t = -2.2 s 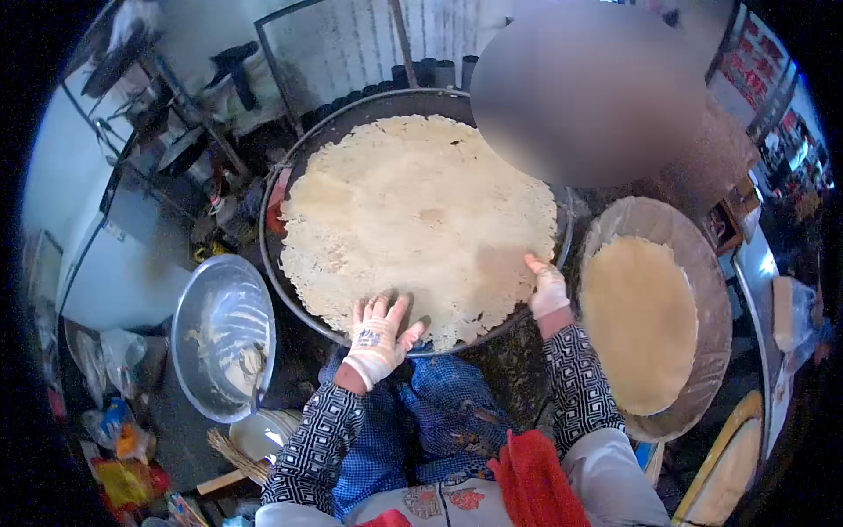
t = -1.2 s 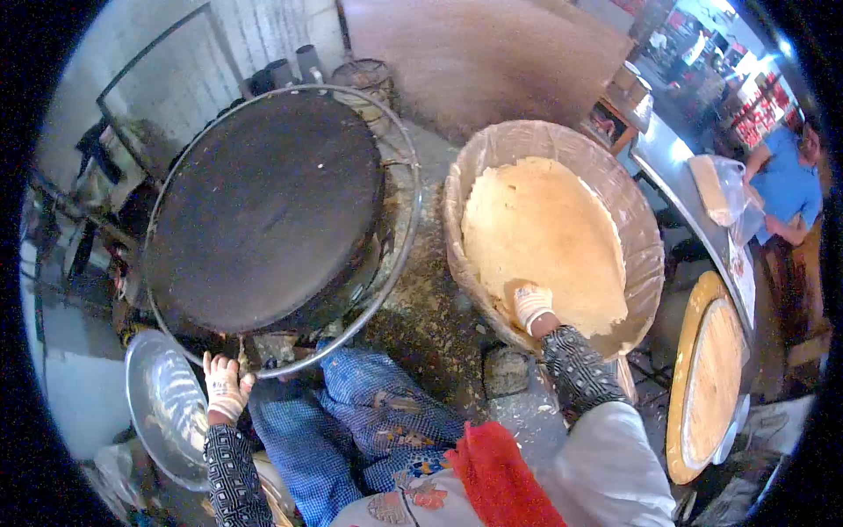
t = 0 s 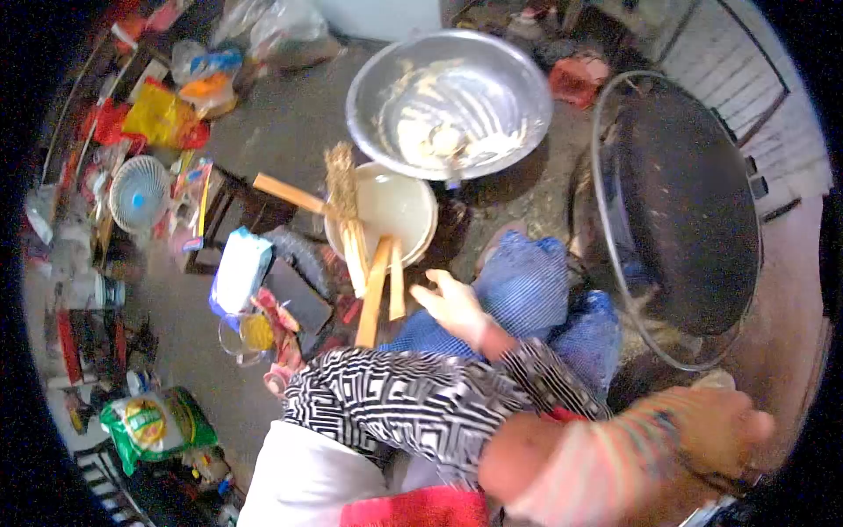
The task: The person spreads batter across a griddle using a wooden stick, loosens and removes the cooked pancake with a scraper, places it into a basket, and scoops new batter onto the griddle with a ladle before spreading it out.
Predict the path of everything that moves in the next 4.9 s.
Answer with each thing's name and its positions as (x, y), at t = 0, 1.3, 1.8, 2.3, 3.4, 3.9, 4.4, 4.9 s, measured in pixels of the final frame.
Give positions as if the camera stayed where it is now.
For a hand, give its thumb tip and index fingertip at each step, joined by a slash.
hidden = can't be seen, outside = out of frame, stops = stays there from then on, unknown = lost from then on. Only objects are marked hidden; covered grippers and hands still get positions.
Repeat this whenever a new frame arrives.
long wooden spreading stick: (396, 279) hidden (504, 295) (606, 176) (551, 117) (551, 115) (531, 123) (521, 119)
metal ladle with blue handle: (452, 155) (452, 155) (452, 155) (452, 155) (464, 163) (450, 150) (430, 143) (406, 148)
large steel batter basin: (449, 104) (449, 104) (449, 104) (449, 104) (483, 100) (486, 101) (473, 106) (475, 107)

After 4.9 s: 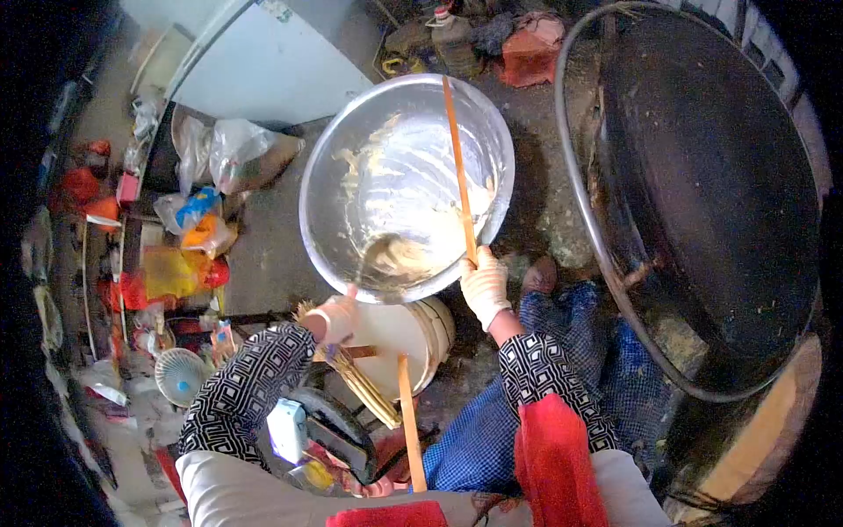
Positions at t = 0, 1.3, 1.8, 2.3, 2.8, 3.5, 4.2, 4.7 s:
long wooden spreading stick: (458, 178) (479, 175) (487, 171) (489, 167) (474, 162) (482, 166) (469, 166) (417, 204)
metal ladle with blue handle: (365, 266) (415, 210) (402, 222) (380, 259) (404, 241) (401, 255) (437, 258) (453, 236)
left hand: (365, 315)/(360, 292) (404, 269)/(402, 237) (393, 280)/(386, 247) (356, 327)/(360, 312) (390, 274)/(383, 277) (366, 308)/(372, 276) (436, 290)/(433, 292) (437, 262)/(435, 277)
right hand: (464, 250)/(467, 259) (491, 242)/(498, 252) (498, 239)/(494, 244) (478, 252)/(491, 251) (475, 253)/(487, 250) (472, 252)/(485, 252) (468, 258)/(483, 255) (451, 285)/(461, 278)

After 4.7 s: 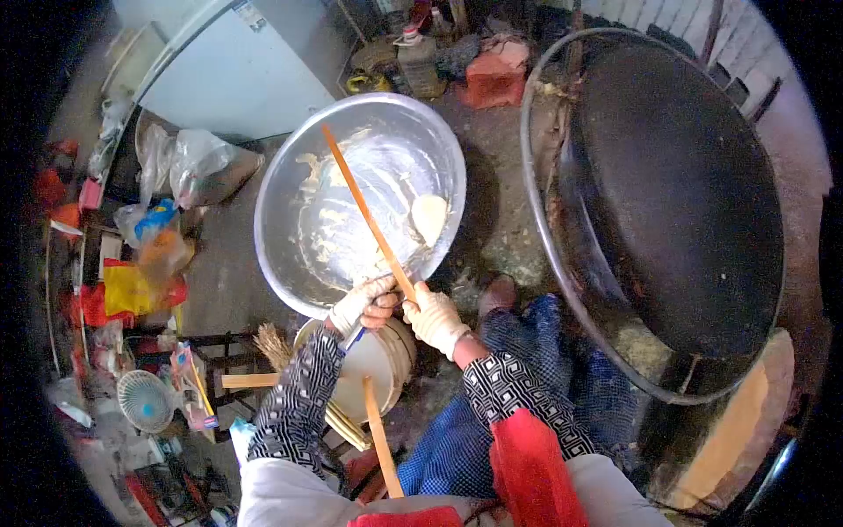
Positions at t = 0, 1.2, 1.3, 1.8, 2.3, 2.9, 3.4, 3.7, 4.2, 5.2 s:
long wooden spreading stick: (370, 217) (755, 250) (756, 246) (775, 260) (767, 296) (699, 266) (704, 251) (705, 251) (711, 288) (691, 258)
metal ladle with blue handle: (406, 250) (456, 209) (568, 220) (708, 283) (738, 255) (352, 249) (358, 269) (355, 280) stops
left hand: (390, 278)/(389, 293) (438, 290)/(444, 260) (543, 305)/(536, 277) (645, 323)/(682, 299) (669, 338)/(699, 299) (366, 279)/(354, 258) (375, 291)/(358, 261) (550, 329)/(550, 304) (582, 327)/(588, 311) (566, 297)/(564, 262)
right hand: (407, 300)/(416, 293) (712, 322)/(709, 323) (710, 315)/(707, 319) (711, 319)/(707, 325) (705, 350)/(706, 348) (679, 353)/(674, 355) (690, 335)/(690, 341) (687, 331)/(687, 338) (689, 344)/(689, 346) (699, 343)/(703, 344)

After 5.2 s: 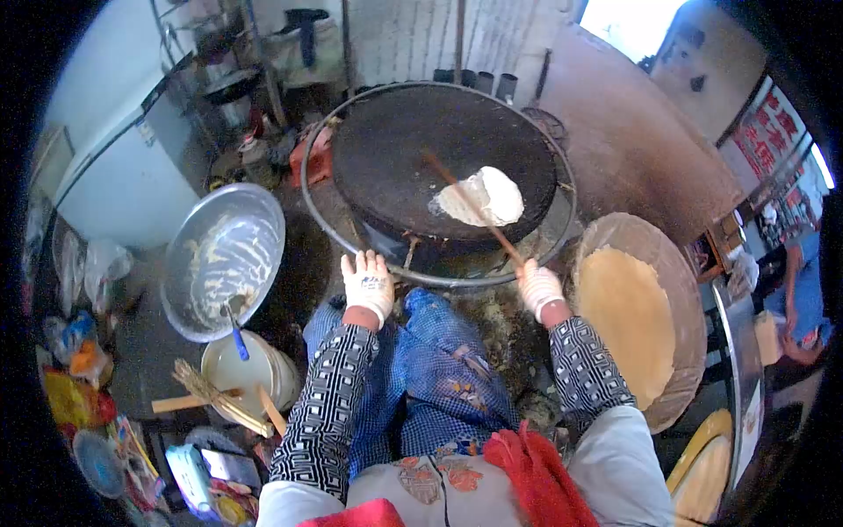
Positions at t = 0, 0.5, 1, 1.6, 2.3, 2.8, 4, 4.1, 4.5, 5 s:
long wooden spreading stick: (476, 211) (470, 206) (488, 211) (493, 218) (501, 215) (497, 212) (503, 210) (497, 209) (500, 219) (480, 218)
left hand: (387, 279)/(375, 254) (381, 276)/(377, 258) (420, 296)/(419, 276) (394, 285)/(391, 269) (430, 305)/(426, 288) (411, 298)/(408, 279) (416, 300)/(414, 278) (412, 296)/(409, 276) (391, 289)/(387, 270) (366, 275)/(361, 256)

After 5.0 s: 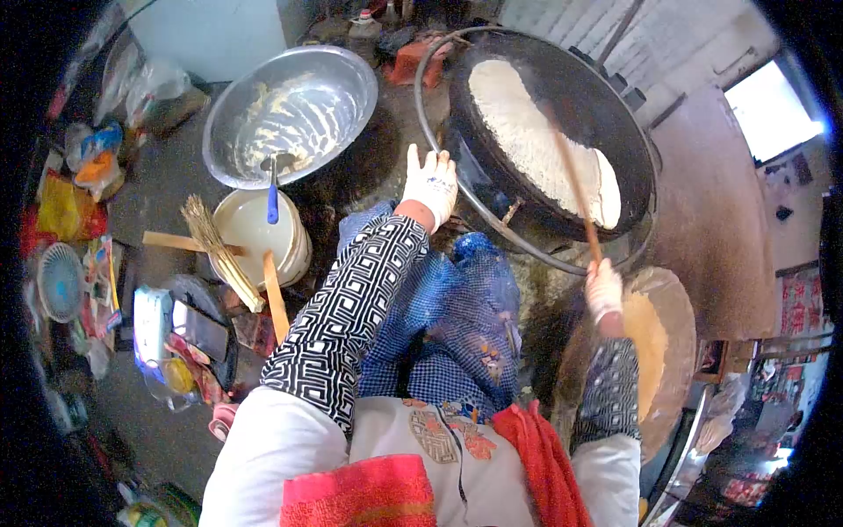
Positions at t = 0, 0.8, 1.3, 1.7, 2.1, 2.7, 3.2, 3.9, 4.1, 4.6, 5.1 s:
long wooden spreading stick: (576, 187) (604, 193) (581, 194) (607, 207) (585, 189) (615, 193) (623, 201) (606, 197) (606, 221) (578, 200) (609, 208)
left hand: (444, 179)/(447, 158) (481, 228)/(489, 206) (467, 200)/(465, 184) (455, 199)/(453, 179) (493, 240)/(495, 223) (484, 237)/(486, 202) (505, 260)/(510, 225) (493, 237)/(496, 210) (487, 226)/(488, 204) (474, 206)/(473, 183) (499, 244)/(503, 223)
right hand: (593, 263)/(600, 270) (605, 260)/(611, 267) (599, 268)/(605, 273) (603, 270)/(608, 274) (598, 267)/(601, 271) (615, 265)/(613, 270) (616, 268)/(615, 270) (609, 274)/(613, 276) (603, 276)/(604, 284) (601, 269)/(606, 274) (610, 268)/(615, 274)

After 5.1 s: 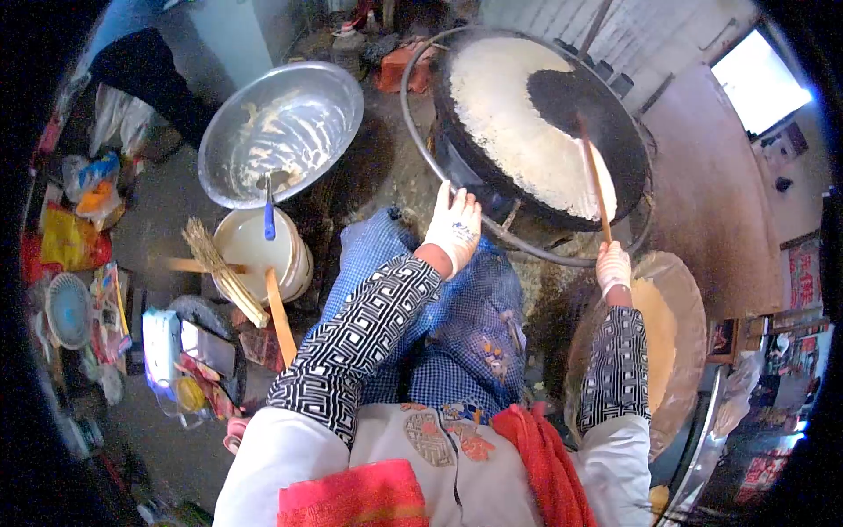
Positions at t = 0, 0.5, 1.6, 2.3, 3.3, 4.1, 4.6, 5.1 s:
long wooden spreading stick: (594, 182) (582, 195) (581, 181) (592, 182) (570, 185) (601, 204) (603, 206) (587, 208)
left hand: (471, 224)/(474, 203) (448, 200)/(450, 180) (460, 213)/(464, 193) (500, 249)/(506, 228) (465, 224)/(471, 198) (483, 241)/(489, 215) (460, 227)/(468, 201) (446, 206)/(451, 182)
right hand: (601, 246)/(608, 252) (593, 259)/(600, 263) (602, 248)/(608, 255) (599, 247)/(603, 256) (594, 257)/(597, 262) (603, 259)/(605, 263) (604, 255)/(604, 259) (599, 263)/(600, 269)

